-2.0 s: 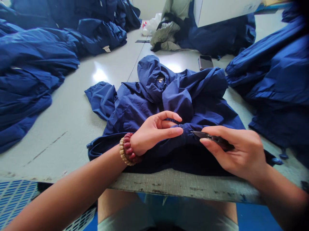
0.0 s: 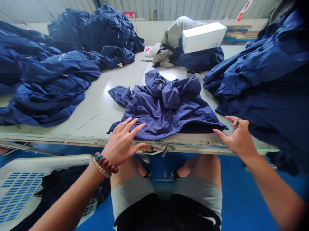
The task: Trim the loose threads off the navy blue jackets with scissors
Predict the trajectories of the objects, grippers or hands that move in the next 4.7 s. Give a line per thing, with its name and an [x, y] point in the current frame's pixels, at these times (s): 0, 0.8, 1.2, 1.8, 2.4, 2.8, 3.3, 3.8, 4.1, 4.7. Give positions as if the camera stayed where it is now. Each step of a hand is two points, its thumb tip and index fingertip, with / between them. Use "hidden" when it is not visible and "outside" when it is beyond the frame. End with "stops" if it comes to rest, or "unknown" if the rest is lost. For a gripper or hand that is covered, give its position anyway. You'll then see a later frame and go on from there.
black thread snips: [237, 123] [242, 144] [204, 111] [183, 100] [186, 99] [189, 94] [188, 97] [195, 99] [188, 101] [187, 102]
left hand: [143, 142]/[145, 127] [109, 149]/[119, 136] [151, 127]/[156, 118] [170, 104]/[173, 98] [167, 98]/[167, 98] [166, 96]/[166, 98] [171, 99]/[168, 98] [171, 102]/[175, 100] [176, 103]/[177, 105] [174, 102]/[177, 100]
right hand: [214, 130]/[227, 125] [231, 143]/[238, 142] [188, 122]/[199, 114] [174, 106]/[181, 103] [174, 103]/[184, 101] [176, 99]/[187, 100] [174, 105]/[186, 102] [180, 101]/[190, 101] [177, 104]/[185, 103] [176, 106]/[184, 105]

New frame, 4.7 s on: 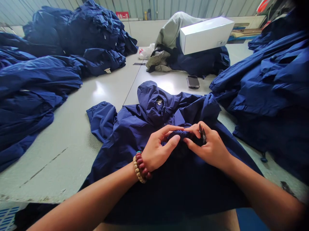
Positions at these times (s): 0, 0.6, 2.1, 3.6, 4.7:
black thread snips: [202, 134] [208, 134] [192, 135] [191, 135] [201, 135]
left hand: [182, 136]/[185, 131] [182, 135]/[180, 135] [180, 134]/[179, 131] [179, 135]/[181, 130] [183, 136]/[181, 133]
right hand: [185, 140]/[198, 140] [186, 137]/[202, 139] [186, 136]/[192, 145] [186, 137]/[194, 145] [183, 137]/[187, 133]

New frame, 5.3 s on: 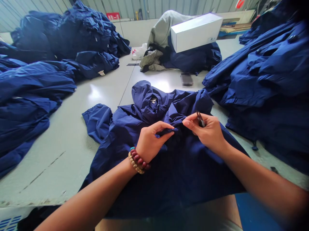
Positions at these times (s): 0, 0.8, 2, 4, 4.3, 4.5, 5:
navy blue hooded jacket: [169, 148] [167, 150] [170, 182] [153, 187] [145, 193] [156, 163] [146, 160]
black thread snips: [200, 119] [192, 125] hidden hidden [197, 195] [188, 168] [176, 133]
left hand: [175, 133]/[174, 129] [170, 132]/[171, 128] [167, 158]/[169, 140] [149, 149]/[151, 143] [129, 141]/[128, 126] [92, 126]/[85, 125] unknown
right hand: [183, 121]/[185, 123] [181, 123]/[186, 131] outside unknown

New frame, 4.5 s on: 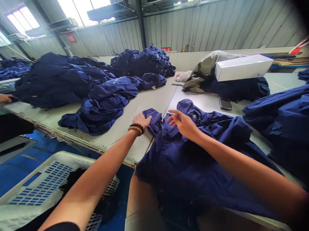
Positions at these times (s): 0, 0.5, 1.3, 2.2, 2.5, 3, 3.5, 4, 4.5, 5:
navy blue hooded jacket: [196, 153] [187, 149] [199, 145] [205, 135] stops
black thread snips: [233, 148] [223, 131] [213, 115] [217, 124] [220, 126] [222, 126] [221, 124] [222, 123] [220, 124] [222, 121]
right hand: [172, 115]/[168, 112] [154, 116]/[155, 117] [207, 113]/[210, 122] [210, 121]/[208, 122] [214, 120]/[215, 126] [219, 120]/[216, 126] [216, 119]/[216, 126] [217, 118]/[214, 125] [215, 119]/[214, 124] [225, 117]/[214, 121]

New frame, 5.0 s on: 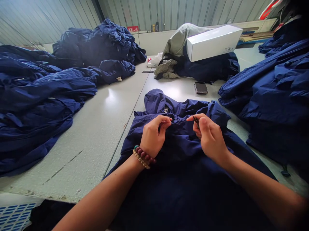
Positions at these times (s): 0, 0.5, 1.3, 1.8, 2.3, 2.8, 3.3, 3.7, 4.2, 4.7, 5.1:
black thread snips: [196, 122] [186, 131] [182, 130] [182, 130] [183, 130] [185, 130] [199, 129] [199, 129] [198, 128] [191, 127] [186, 131]
left hand: [170, 123]/[171, 124] [172, 125]/[174, 126] [173, 127]/[175, 128] [176, 129]/[178, 129] [176, 129]/[178, 130] [176, 129]/[178, 129] [174, 128]/[176, 124] [178, 131]/[179, 129] [178, 131]/[180, 130] [174, 126]/[174, 128] [173, 128]/[174, 128]
right hand: [199, 117]/[187, 122] [183, 134]/[183, 126] [183, 133]/[180, 125] [184, 132]/[181, 124] [183, 132]/[182, 126] [184, 131]/[182, 125] [189, 122]/[185, 122] [188, 122]/[186, 121] [188, 123]/[186, 120] [183, 128]/[185, 122] [181, 132]/[181, 126]

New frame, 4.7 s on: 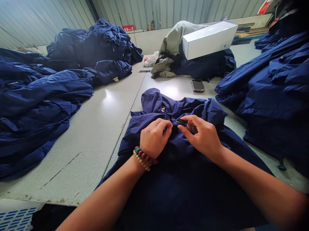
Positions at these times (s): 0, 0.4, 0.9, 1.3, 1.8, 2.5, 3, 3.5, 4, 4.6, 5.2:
black thread snips: [187, 125] [183, 130] [181, 130] [180, 129] [177, 127] [175, 128] [176, 127] [178, 127] stops
right hand: [179, 127]/[181, 120] [178, 131]/[177, 125] [177, 130]/[177, 125] [177, 130]/[176, 124] [176, 129]/[175, 123] [176, 129]/[174, 125] stops

